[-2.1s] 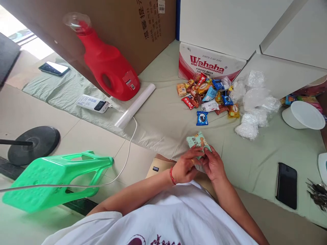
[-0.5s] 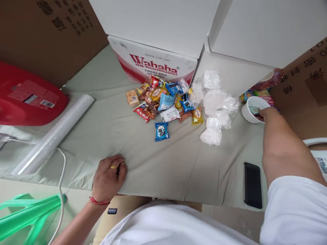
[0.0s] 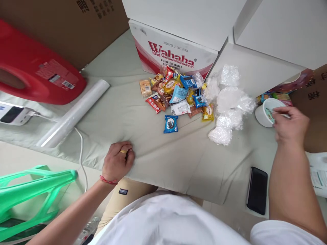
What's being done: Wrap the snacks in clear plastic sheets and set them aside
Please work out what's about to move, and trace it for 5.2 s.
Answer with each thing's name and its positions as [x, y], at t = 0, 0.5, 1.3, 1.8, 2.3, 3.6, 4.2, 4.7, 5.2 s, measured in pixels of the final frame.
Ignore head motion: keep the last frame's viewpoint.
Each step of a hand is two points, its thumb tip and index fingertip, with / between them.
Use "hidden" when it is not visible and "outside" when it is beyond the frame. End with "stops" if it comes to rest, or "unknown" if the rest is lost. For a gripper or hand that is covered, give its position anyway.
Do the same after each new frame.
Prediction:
clear plastic sheet: [220, 135] [220, 135] [202, 138] [182, 149] [179, 142] [184, 137] [173, 137] [181, 139] [179, 137]
crumpled clear plastic wad: [229, 120] [226, 121] [212, 130] [196, 142] [230, 111] stops
left hand: [131, 151]/[133, 149] [131, 152]/[133, 150] [130, 153]/[130, 150] [177, 142]/[178, 137] [174, 132]/[170, 132] [162, 121]/[164, 121] [169, 133]/[169, 133] [165, 134]/[165, 130] [167, 129]/[165, 131]
right hand: [264, 116]/[265, 112] [232, 132]/[229, 130] [209, 145]/[212, 145] [193, 157]/[199, 154] [222, 122]/[230, 120] [193, 134]/[197, 136] [181, 146]/[187, 140] [194, 150]/[197, 151] [184, 139]/[192, 133]

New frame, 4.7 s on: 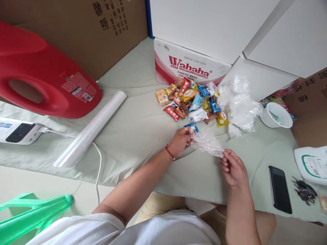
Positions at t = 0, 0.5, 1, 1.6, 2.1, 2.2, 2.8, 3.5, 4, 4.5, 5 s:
clear plastic sheet: [207, 144] [204, 141] [218, 144] [209, 145] [215, 164] [211, 165] [205, 165] [200, 168] [208, 171] [206, 170] [208, 162]
left hand: [192, 140]/[191, 136] [197, 134]/[192, 137] [194, 124]/[188, 132] [194, 126]/[191, 134] [196, 131]/[191, 132] [194, 131]/[188, 131] [195, 154]/[199, 157] [198, 157]/[200, 147] [200, 162]/[201, 144] [200, 174]/[202, 148] [193, 167]/[192, 141]
right hand: [223, 152]/[224, 154] [210, 143]/[213, 137] [241, 152]/[242, 153] [216, 154]/[215, 155] [185, 187]/[183, 190] [181, 186]/[179, 186] [182, 191]/[177, 192] [239, 166]/[247, 161] [244, 190]/[248, 183] [217, 171]/[214, 157] [205, 182]/[199, 164]

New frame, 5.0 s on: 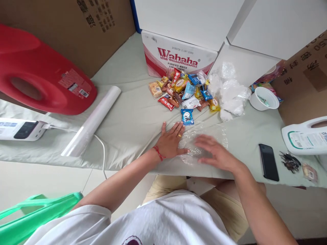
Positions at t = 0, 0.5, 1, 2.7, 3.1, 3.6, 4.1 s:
clear plastic sheet: [202, 144] [200, 150] [199, 149] [192, 150] stops
light blue snack packet: [189, 91] [189, 91] [189, 91] [189, 91] [187, 89] [210, 126] [192, 141]
left hand: [189, 149]/[187, 127] [181, 143]/[184, 126] [177, 127]/[177, 121] [185, 132]/[185, 127] [185, 132]/[185, 127] [185, 131]/[185, 125] [183, 127]/[185, 124]
right hand: [199, 160]/[194, 146] [175, 195]/[170, 167] [166, 193]/[161, 170] unknown

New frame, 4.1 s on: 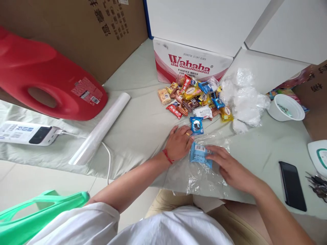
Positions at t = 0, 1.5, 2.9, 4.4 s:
right hand: [220, 162]/[204, 157] [196, 104]/[200, 104] [194, 102]/[193, 94] [194, 103]/[194, 98]

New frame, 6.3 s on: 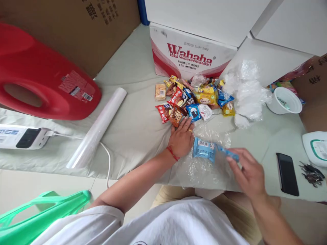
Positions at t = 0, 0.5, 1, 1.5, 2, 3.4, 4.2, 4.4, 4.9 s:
clear plastic sheet: [205, 159] [205, 159] [205, 159] [205, 159] [205, 159] [205, 159] [204, 158] [203, 152] [203, 150]
light blue snack packet: [204, 150] [204, 150] [216, 149] [243, 153] [243, 153] [198, 148] [202, 148] stops
light blue snack packet: [228, 153] [204, 143] [217, 144] [245, 139] [201, 148] [201, 152] stops
left hand: [193, 133]/[194, 124] [193, 134]/[194, 124] [193, 135]/[194, 125] [195, 135]/[194, 124] [194, 132]/[194, 125] [192, 133]/[195, 125] [187, 130]/[194, 128] [179, 139]/[190, 136] [186, 160]/[188, 159]
right hand: [228, 158]/[219, 150] [214, 153]/[208, 142] [218, 154]/[217, 146] [254, 142]/[249, 140] [206, 146]/[207, 143] [201, 153]/[196, 139] [218, 167]/[210, 165] [213, 148]/[208, 149] [207, 145]/[206, 147]

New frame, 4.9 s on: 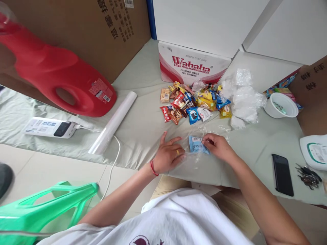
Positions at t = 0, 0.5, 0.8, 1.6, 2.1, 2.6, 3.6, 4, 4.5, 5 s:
light blue snack packet: [198, 144] [197, 143] [197, 142] [198, 144] [197, 144] [198, 145] [193, 140] stops
light blue snack packet: [198, 147] [197, 145] [196, 145] [198, 147] [197, 146] [198, 148] [192, 143] stops
left hand: [184, 154]/[186, 153] [174, 138]/[174, 143] [166, 138]/[167, 131] [195, 143]/[194, 136] [193, 144]/[194, 137] [193, 145]/[196, 137] [186, 140]/[190, 136] [180, 127]/[178, 123] [182, 130]/[179, 129] [175, 133]/[173, 124]
right hand: [203, 141]/[203, 144] [203, 138]/[202, 140] [204, 137]/[198, 135] [202, 139]/[197, 136] [203, 129]/[202, 114] [201, 127]/[200, 123] [199, 147]/[194, 138] [200, 148]/[194, 138] [200, 148]/[194, 139] [200, 150]/[191, 141]

